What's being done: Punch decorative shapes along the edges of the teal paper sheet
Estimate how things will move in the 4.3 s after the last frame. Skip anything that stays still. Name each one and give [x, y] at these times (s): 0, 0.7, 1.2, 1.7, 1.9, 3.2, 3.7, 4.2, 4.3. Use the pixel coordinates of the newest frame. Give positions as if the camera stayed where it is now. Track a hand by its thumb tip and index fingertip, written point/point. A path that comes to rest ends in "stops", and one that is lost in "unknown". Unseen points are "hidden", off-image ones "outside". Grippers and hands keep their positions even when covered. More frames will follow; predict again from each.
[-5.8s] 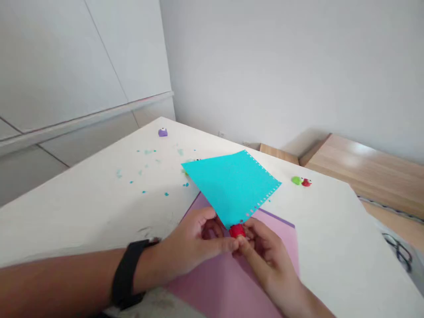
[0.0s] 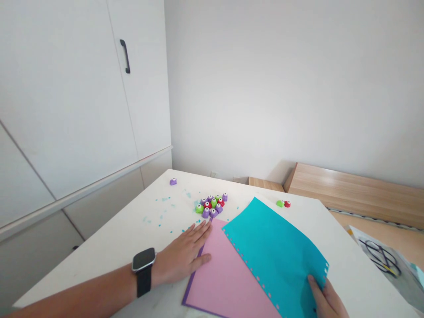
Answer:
teal paper sheet: hidden [279, 259] [256, 271] [236, 250] [229, 235] [221, 194] [217, 191] [204, 173] [205, 173]
green craft punch: [280, 203] [280, 203] [280, 203] [280, 203] [280, 203] [283, 208] [275, 201] [252, 203] [252, 203]

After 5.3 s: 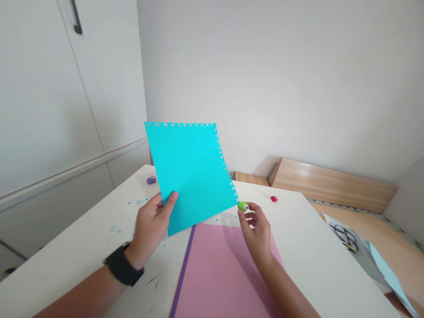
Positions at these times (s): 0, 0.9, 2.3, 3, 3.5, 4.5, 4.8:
teal paper sheet: [191, 171] [190, 170] [190, 181] [187, 180] [192, 186] [188, 176] [188, 176]
left hand: [178, 197]/[179, 198] [178, 197]/[178, 198] [196, 210]/[192, 197] [195, 213]/[191, 205] [195, 214]/[190, 203] [194, 211]/[191, 198] [193, 211]/[189, 197]

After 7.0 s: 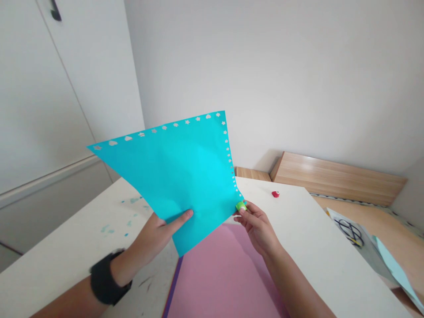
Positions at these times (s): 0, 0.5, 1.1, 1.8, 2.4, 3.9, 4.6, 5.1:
teal paper sheet: [184, 174] [185, 174] [179, 171] [180, 173] [179, 173] [172, 173] stops
red craft punch: [276, 194] [276, 194] [276, 194] [276, 194] [276, 194] [277, 196] [271, 202] [241, 204]
left hand: [190, 210]/[187, 192] [190, 210]/[182, 189] [186, 205]/[176, 185] [185, 205]/[177, 186] [185, 206]/[176, 186] [183, 203]/[172, 184] stops
right hand: [243, 209]/[239, 206] [240, 211]/[237, 211] [245, 210]/[244, 202] [252, 204]/[249, 204] [246, 204]/[244, 205] [276, 196]/[277, 193] [270, 206]/[267, 202] [235, 208]/[236, 202]

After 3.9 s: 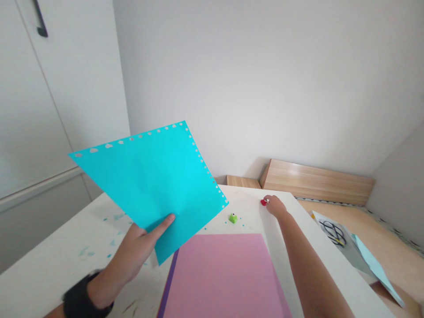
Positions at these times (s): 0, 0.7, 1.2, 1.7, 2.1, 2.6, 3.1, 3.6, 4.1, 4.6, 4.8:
teal paper sheet: [160, 185] [161, 184] [159, 185] [156, 182] [159, 183] [162, 184] [161, 182] [166, 189] stops
red craft punch: [264, 202] [258, 208] [227, 211] [225, 212] [223, 213] stops
left hand: [171, 215]/[160, 196] [172, 215]/[163, 196] [172, 215]/[161, 194] [172, 215]/[161, 196] [172, 217]/[162, 199] [173, 218]/[165, 200] [175, 221]/[168, 204] [176, 221]/[169, 202] [179, 222]/[174, 204] stops
right hand: [264, 202]/[265, 199] [258, 212]/[255, 208] [224, 216]/[225, 210] [223, 218]/[227, 212] [222, 218]/[225, 213] [221, 219]/[224, 213] [220, 221]/[226, 217] [226, 216]/[226, 213] [223, 221]/[223, 215] [224, 221]/[226, 219] [225, 221]/[225, 219]

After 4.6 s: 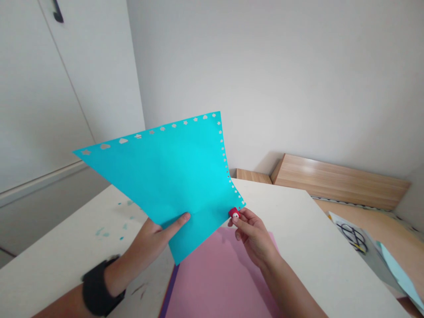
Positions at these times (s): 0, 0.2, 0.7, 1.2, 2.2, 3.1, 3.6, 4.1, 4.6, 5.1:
teal paper sheet: [177, 179] [177, 179] [177, 178] [177, 178] [169, 171] [168, 172] [170, 177] [195, 203] [213, 204] [213, 226]
red craft punch: [234, 214] [234, 213] [234, 213] [233, 212] [233, 208] [264, 209] [262, 213] [262, 213] hidden hidden
left hand: [188, 214]/[185, 197] [188, 214]/[185, 198] [188, 214]/[186, 199] [188, 214]/[187, 201] [183, 210]/[174, 189] [182, 209]/[174, 189] [183, 210]/[184, 198] [185, 210]/[189, 202] [175, 202]/[179, 202] [169, 201]/[173, 206]
right hand: [235, 218]/[236, 215] [235, 218]/[235, 216] [236, 217]/[237, 215] [235, 214]/[232, 215] [237, 212]/[235, 205] [262, 207]/[263, 208] [268, 199]/[258, 203] [240, 216]/[241, 224] [256, 206]/[254, 213] [254, 209]/[253, 219]

